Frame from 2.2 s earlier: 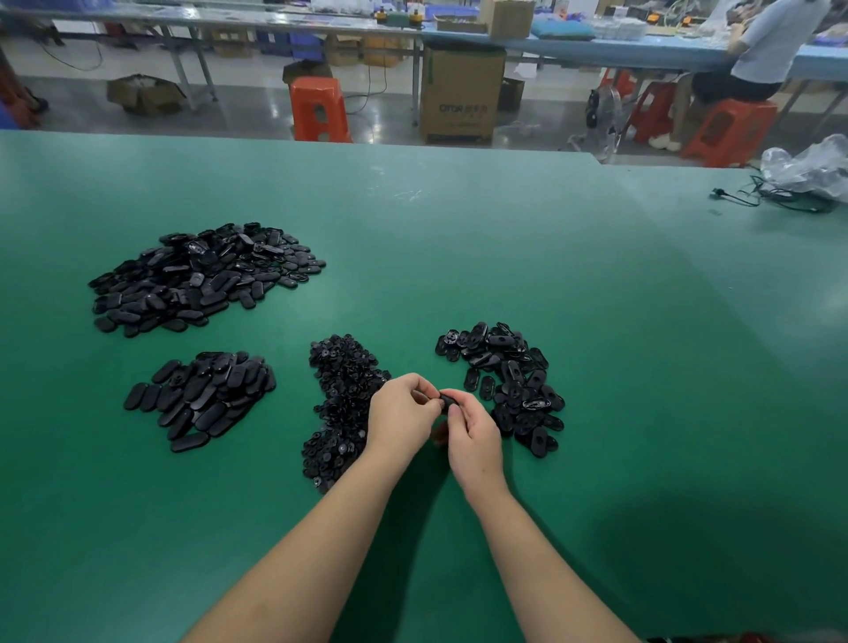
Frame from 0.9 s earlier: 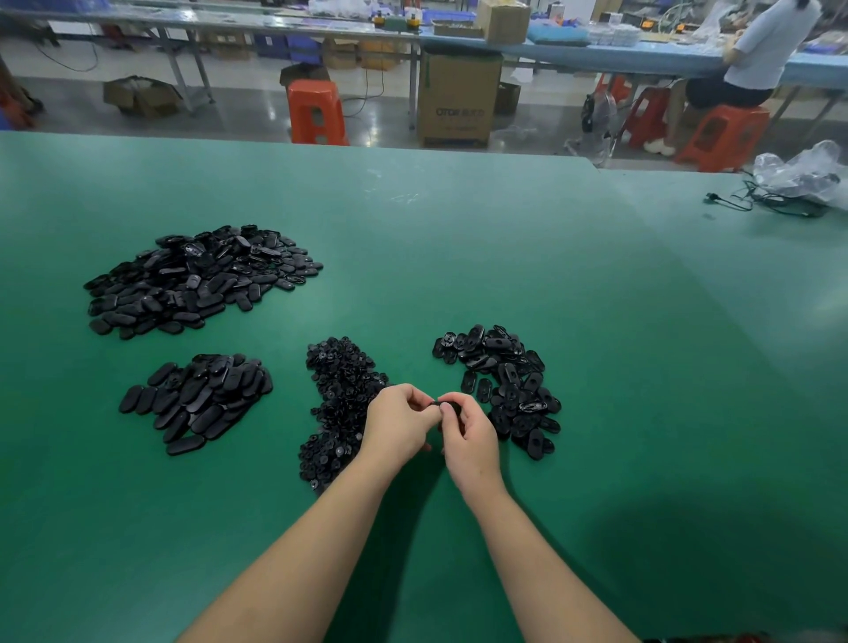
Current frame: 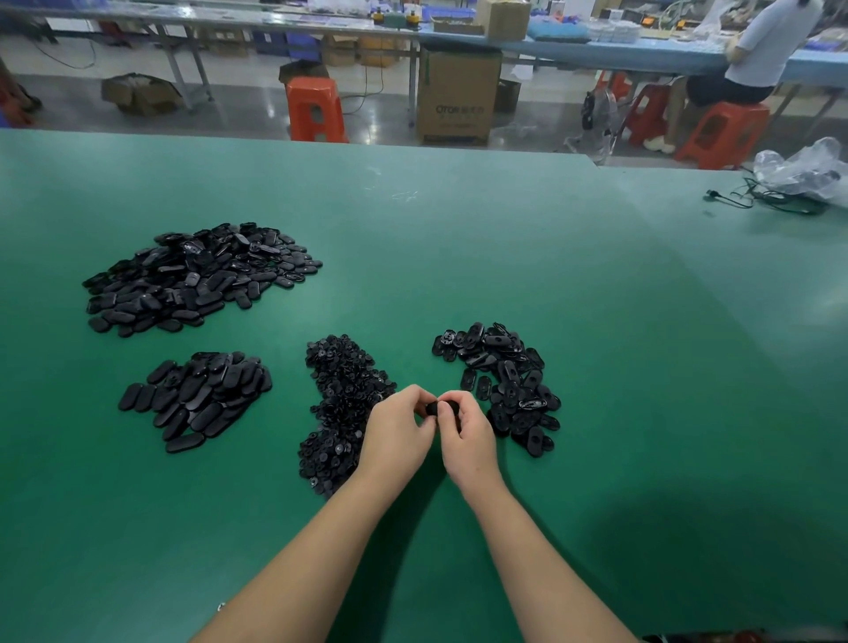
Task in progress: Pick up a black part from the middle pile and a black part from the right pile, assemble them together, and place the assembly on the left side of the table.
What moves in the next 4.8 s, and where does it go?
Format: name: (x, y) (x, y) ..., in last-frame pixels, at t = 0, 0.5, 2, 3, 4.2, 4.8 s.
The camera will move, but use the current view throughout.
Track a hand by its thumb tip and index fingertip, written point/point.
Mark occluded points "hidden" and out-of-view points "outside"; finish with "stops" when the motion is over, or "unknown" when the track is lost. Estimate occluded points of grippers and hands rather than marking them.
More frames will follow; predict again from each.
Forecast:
black oval plastic shell: (441, 408) (444, 403) (221, 365) hidden hidden hidden
black oval plastic shell: (482, 387) (482, 387) (482, 387) (482, 387) (431, 396) (426, 400)
left hand: (430, 412)/(436, 407) (433, 405)/(435, 407) (225, 373)/(209, 367) (306, 395)/(313, 391) (301, 396)/(310, 394) (308, 390)/(311, 398)
right hand: (442, 405)/(435, 405) (446, 409)/(435, 405) (445, 404)/(436, 405) (441, 401)/(432, 397) (438, 395)/(438, 383) (442, 396)/(439, 394)

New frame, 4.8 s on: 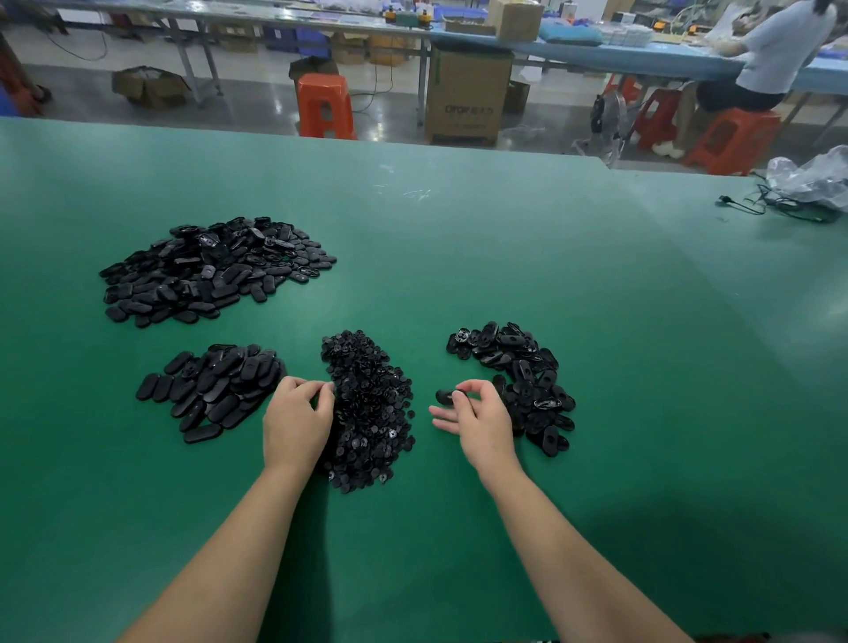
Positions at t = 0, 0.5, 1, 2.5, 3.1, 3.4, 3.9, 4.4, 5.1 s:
small round black insert: hidden hidden hidden hidden (325, 371) (375, 363) (394, 368) (421, 383) hidden
left hand: (325, 385)/(327, 393) (320, 378)/(324, 412) (322, 389)/(322, 389) (317, 382)/(322, 380) (320, 373)/(325, 368) (368, 368)/(375, 360) (385, 370)/(392, 365) (415, 385)/(416, 385) (447, 392)/(449, 393)

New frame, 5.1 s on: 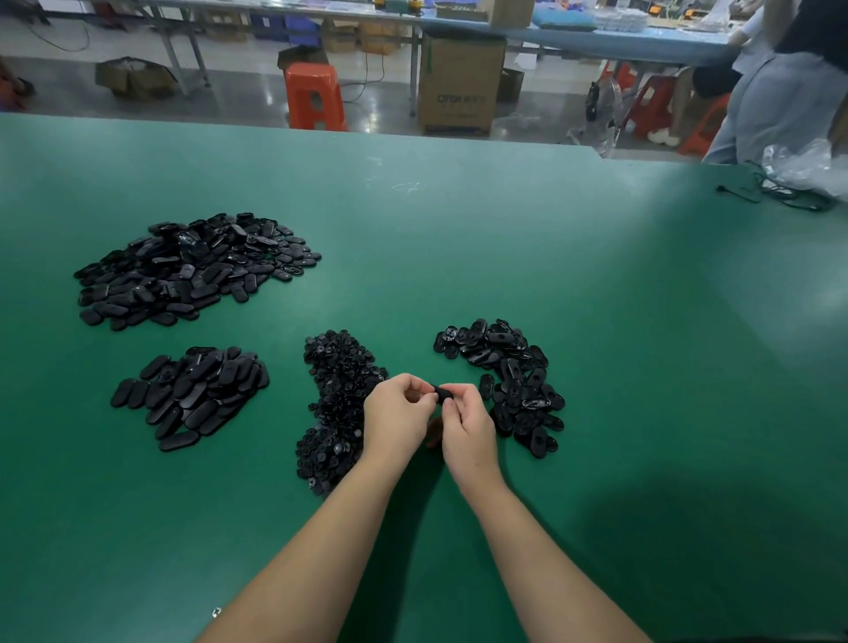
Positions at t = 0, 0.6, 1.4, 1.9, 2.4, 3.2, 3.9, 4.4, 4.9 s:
black oval plastic shell: (444, 395) (441, 396) (444, 396) (443, 400) (445, 397) (441, 399) (250, 361) (234, 345) (217, 329)
left hand: (431, 394)/(433, 395) (436, 398)/(431, 392) (432, 399)/(435, 399) (429, 405)/(430, 408) (432, 401)/(432, 405) (428, 405)/(433, 394) (251, 366)/(238, 359) (232, 359)/(234, 353) (297, 386)/(307, 367)

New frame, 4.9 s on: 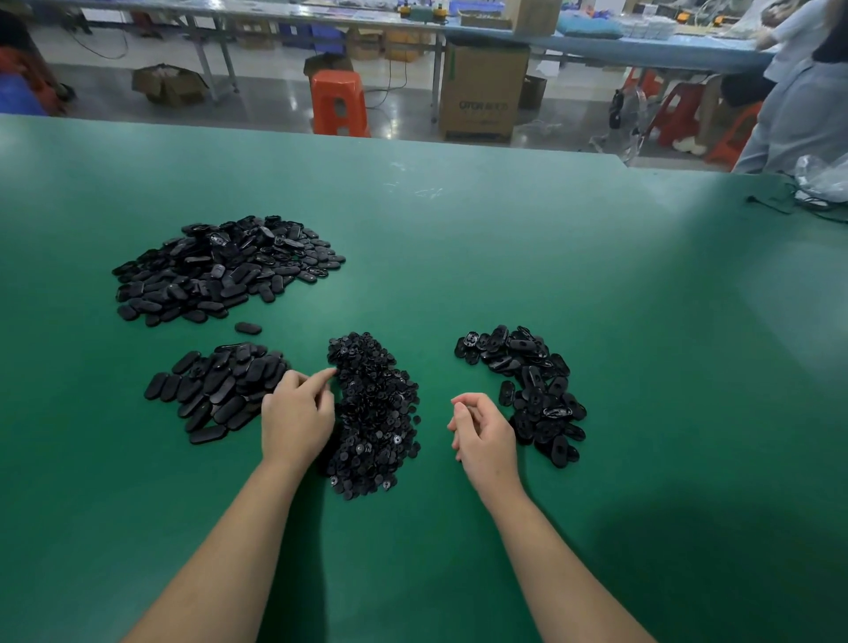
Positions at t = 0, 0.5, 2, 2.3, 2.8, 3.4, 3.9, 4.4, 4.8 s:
black oval plastic shell: (506, 392) (506, 392) (486, 394) (480, 395) (453, 391) (441, 402) (450, 392) stops
small round black insert: hidden hidden hidden hidden hidden hidden (366, 369) (407, 378) (413, 381)
left hand: (321, 386)/(331, 367) (319, 388)/(324, 388) (323, 386)/(330, 381) (323, 385)/(326, 385) (316, 384)/(316, 377) (317, 383)/(321, 381) (365, 376)/(364, 365) (403, 386)/(403, 377) (408, 385)/(412, 377)
right hand: (459, 407)/(449, 409) (454, 412)/(446, 412) (476, 400)/(486, 377) (467, 403)/(476, 388) (457, 392)/(454, 390) (446, 410)/(443, 393) (456, 402)/(452, 396) stops

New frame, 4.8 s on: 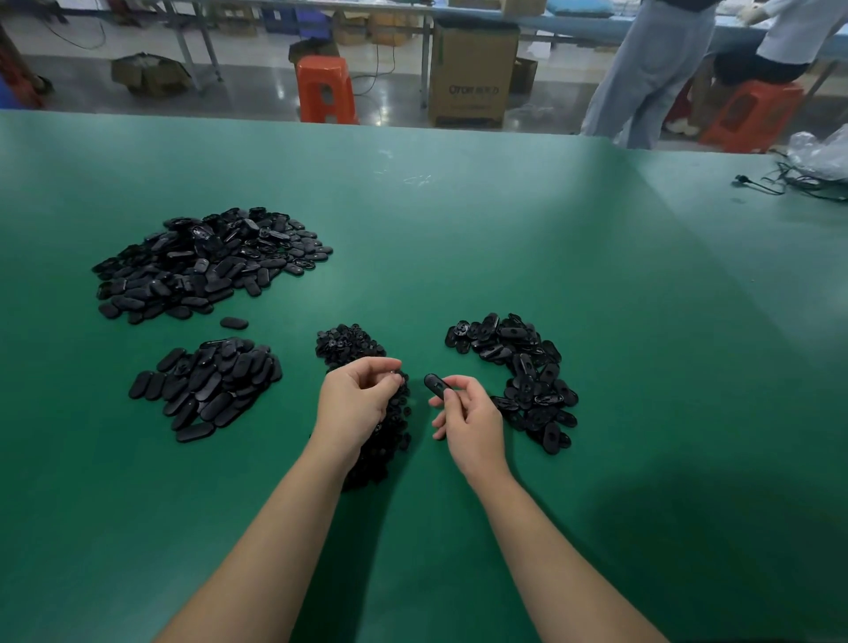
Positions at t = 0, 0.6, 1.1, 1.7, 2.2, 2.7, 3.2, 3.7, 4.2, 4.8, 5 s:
small round black insert: (401, 373) (424, 384) (436, 379) hidden hidden hidden hidden hidden hidden hidden hidden
left hand: (397, 377)/(401, 369) (421, 386)/(423, 386) (429, 383)/(432, 383) (433, 386)/(438, 385) (428, 388)/(431, 389) (435, 390)/(432, 391) (436, 385)/(437, 390) (439, 393)/(436, 389) (438, 390)/(438, 392) (438, 394)/(432, 398) (440, 394)/(435, 399)

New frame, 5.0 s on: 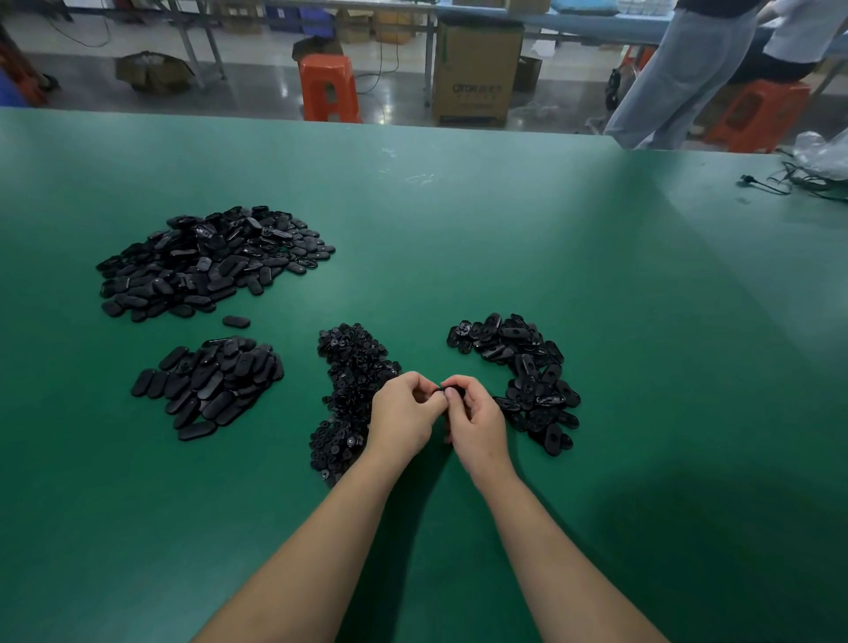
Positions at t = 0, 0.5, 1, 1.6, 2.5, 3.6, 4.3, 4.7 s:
black oval plastic shell: (450, 390) (451, 389) (435, 383) (230, 352) hidden hidden hidden hidden
left hand: (442, 394)/(437, 399) (440, 392)/(442, 397) (422, 387)/(422, 373) (232, 361)/(211, 352) (320, 390)/(329, 384) (320, 382)/(320, 385) (315, 384)/(319, 383) (325, 386)/(328, 384)
right hand: (449, 393)/(441, 389) (450, 391)/(444, 391) (457, 386)/(449, 380) (446, 390)/(437, 395) (445, 399)/(433, 395) (464, 386)/(459, 376) (464, 393)/(452, 386) (459, 396)/(451, 384)

